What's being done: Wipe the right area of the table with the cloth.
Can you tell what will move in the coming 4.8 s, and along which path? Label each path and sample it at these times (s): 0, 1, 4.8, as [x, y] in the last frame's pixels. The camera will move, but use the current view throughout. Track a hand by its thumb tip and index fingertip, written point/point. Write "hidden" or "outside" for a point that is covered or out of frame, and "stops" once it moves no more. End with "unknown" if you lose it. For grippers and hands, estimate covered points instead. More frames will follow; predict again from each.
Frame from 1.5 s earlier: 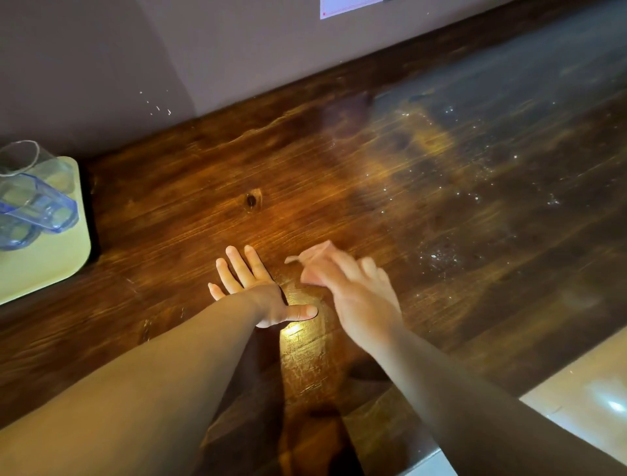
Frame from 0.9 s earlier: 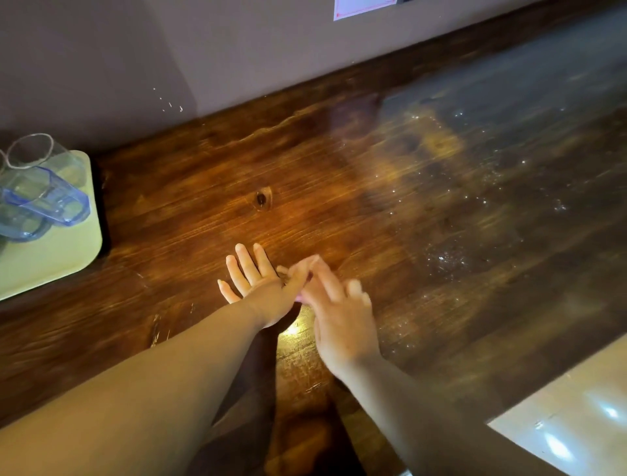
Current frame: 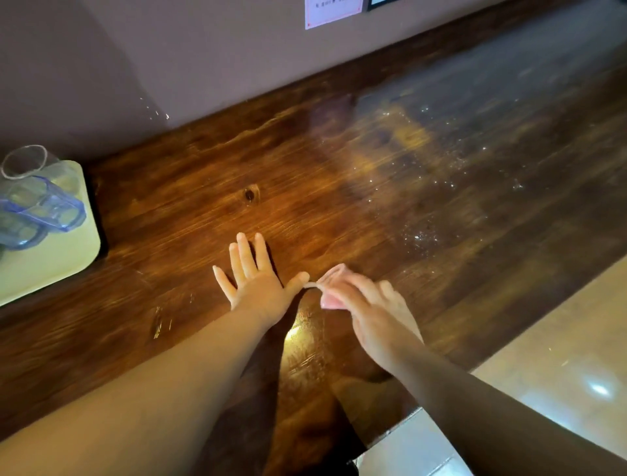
small pink cloth: [334, 287] [363, 316] [469, 302]
left hand: [306, 266]/[252, 232] [342, 300]/[257, 281] [365, 323]/[301, 291]
right hand: [357, 312]/[328, 279] [379, 363]/[360, 315] [484, 322]/[472, 292]

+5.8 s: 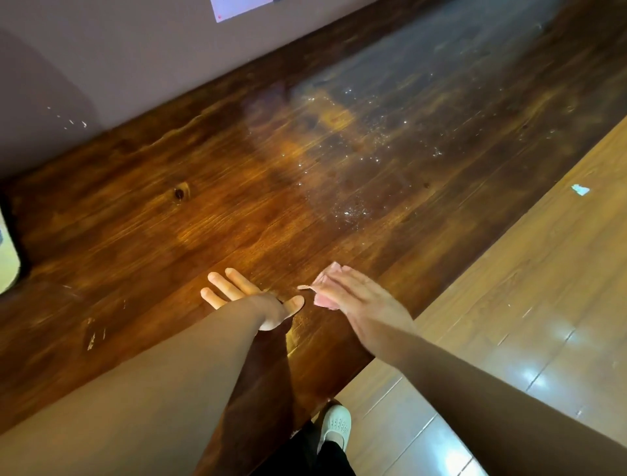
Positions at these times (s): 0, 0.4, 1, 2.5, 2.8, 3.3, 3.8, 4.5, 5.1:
small pink cloth: [328, 285] [317, 273] [315, 254] [300, 234] [293, 223] [294, 216] [287, 174] [265, 174] [254, 154]
left hand: [303, 297]/[252, 282] [304, 294]/[222, 274] [277, 234]/[227, 221] [264, 220]/[231, 217] [263, 223]/[231, 219] [265, 224]/[231, 219] [266, 223]/[233, 221] [268, 223]/[234, 225] [219, 164]/[198, 166]
right hand: [346, 310]/[317, 280] [337, 299]/[311, 269] [328, 276]/[302, 256] [321, 241]/[299, 239] [316, 235]/[291, 229] [318, 225]/[292, 221] [304, 182]/[282, 175] [285, 180]/[257, 172] [273, 165]/[249, 158]

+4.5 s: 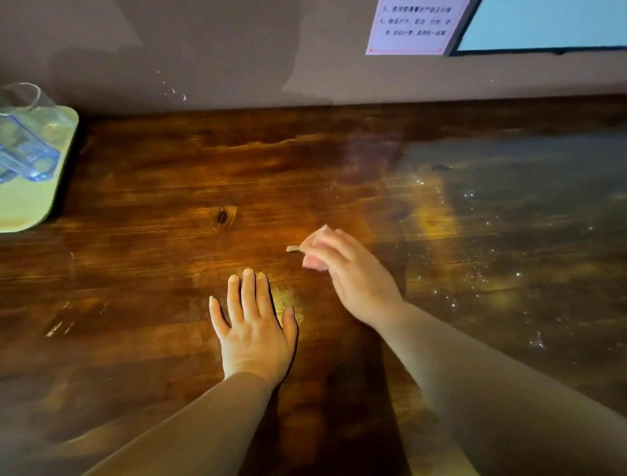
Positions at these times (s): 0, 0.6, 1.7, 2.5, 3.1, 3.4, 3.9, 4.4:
small pink cloth: [316, 248] [320, 217] [287, 178] [292, 148] [350, 110] [365, 109] [351, 113] [363, 118]
left hand: [286, 308]/[255, 281] [280, 206]/[259, 195] [277, 207]/[264, 189] stops
right hand: [335, 265]/[309, 243] [333, 240]/[312, 218] [294, 197]/[275, 184] [307, 159]/[284, 140] [350, 129]/[349, 103] [371, 121]/[363, 99] [352, 123]/[346, 108] [369, 125]/[360, 109]

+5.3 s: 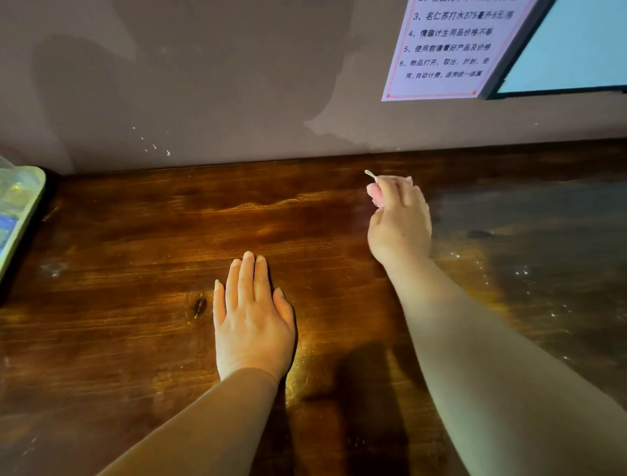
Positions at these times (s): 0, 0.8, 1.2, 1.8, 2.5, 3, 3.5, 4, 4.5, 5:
small pink cloth: [386, 189] [388, 204] [392, 210] [349, 238] [360, 256] [364, 254] [381, 242] [371, 255] [397, 247] [388, 249]
left hand: [273, 287]/[256, 257] [275, 288]/[256, 260] [287, 287]/[257, 260] stops
right hand: [382, 210]/[381, 179] [378, 226]/[379, 194] [385, 233]/[383, 201] [366, 261]/[343, 232] [372, 285]/[351, 255] [385, 278]/[359, 246] [383, 256]/[373, 232] [374, 268]/[363, 249] [402, 257]/[389, 237] [391, 260]/[383, 237]

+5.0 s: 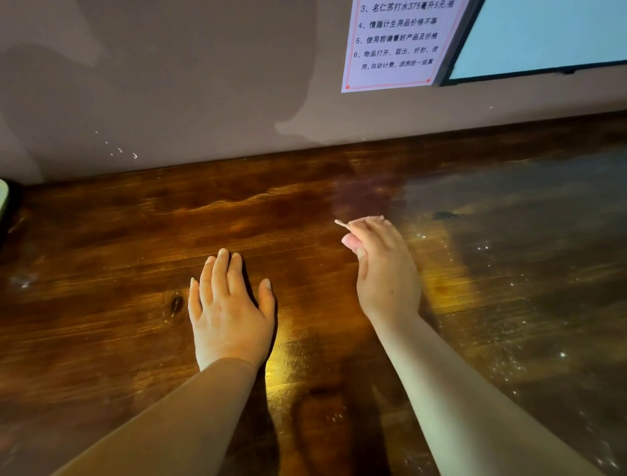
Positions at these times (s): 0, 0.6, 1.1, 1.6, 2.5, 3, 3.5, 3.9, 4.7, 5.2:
small pink cloth: [358, 235] [309, 280] [333, 259] [356, 256] [365, 292] [375, 312] [392, 293] [398, 307] [400, 359] [424, 366]
left hand: [262, 280]/[231, 257] [262, 278]/[231, 255] [263, 278]/[231, 255] [262, 278]/[230, 255] [262, 277]/[230, 254] [262, 277]/[230, 254] [262, 277]/[230, 254] [262, 277]/[230, 253] [263, 279]/[232, 253] [350, 382]/[298, 322]
right hand: [361, 245]/[353, 224] [321, 298]/[299, 274] [337, 271]/[324, 248] [352, 266]/[345, 247] [363, 311]/[359, 284] [375, 334]/[367, 306] [392, 307]/[382, 287] [396, 321]/[388, 300] [401, 382]/[389, 355] [423, 385]/[413, 351]

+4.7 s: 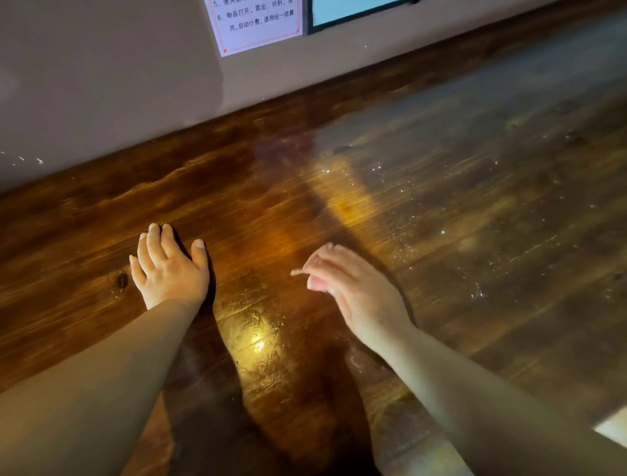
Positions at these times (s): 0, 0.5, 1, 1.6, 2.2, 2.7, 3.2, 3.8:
small pink cloth: [319, 269] [339, 268] [332, 341] [362, 316] [360, 334] [366, 366] [378, 356] [381, 394]
left hand: [195, 239]/[161, 226] [286, 298]/[233, 264] [288, 340]/[262, 307] stops
right hand: [323, 285]/[311, 268] [340, 282]/[330, 260] [339, 367]/[323, 336] [370, 335]/[353, 312] [372, 354]/[353, 327] [377, 387]/[360, 360] [387, 376]/[371, 351] [386, 416]/[375, 382]

